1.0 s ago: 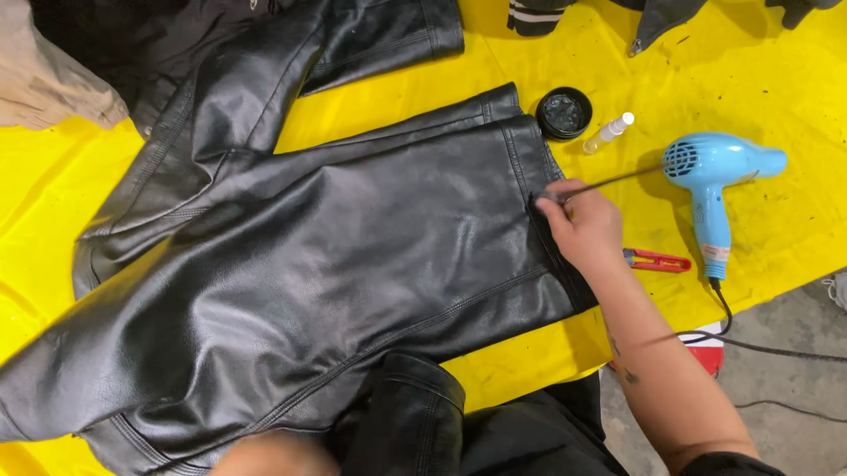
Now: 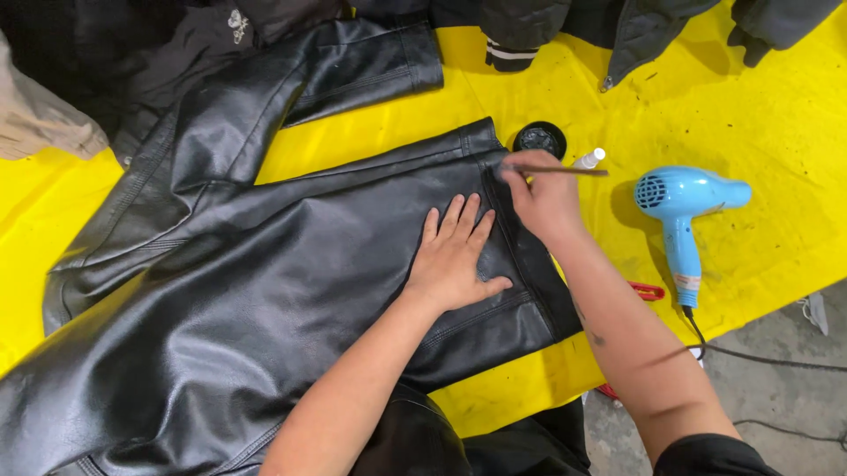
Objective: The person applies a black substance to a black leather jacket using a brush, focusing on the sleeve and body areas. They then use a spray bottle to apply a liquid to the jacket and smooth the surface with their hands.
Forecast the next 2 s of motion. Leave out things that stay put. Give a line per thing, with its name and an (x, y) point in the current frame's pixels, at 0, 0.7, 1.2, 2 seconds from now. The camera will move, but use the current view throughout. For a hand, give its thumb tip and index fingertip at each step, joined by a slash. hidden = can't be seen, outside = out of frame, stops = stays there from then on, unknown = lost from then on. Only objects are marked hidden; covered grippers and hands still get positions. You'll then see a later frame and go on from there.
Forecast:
thin brown-handled brush: (555, 169) (533, 162) (539, 196) (523, 187)
left hand: (508, 285)/(490, 213) (510, 287)/(487, 213) (505, 287)/(484, 214) (483, 262)/(481, 217)
right hand: (504, 177)/(505, 165) (496, 198)/(501, 188) (498, 230)/(512, 225) (491, 226)/(499, 218)

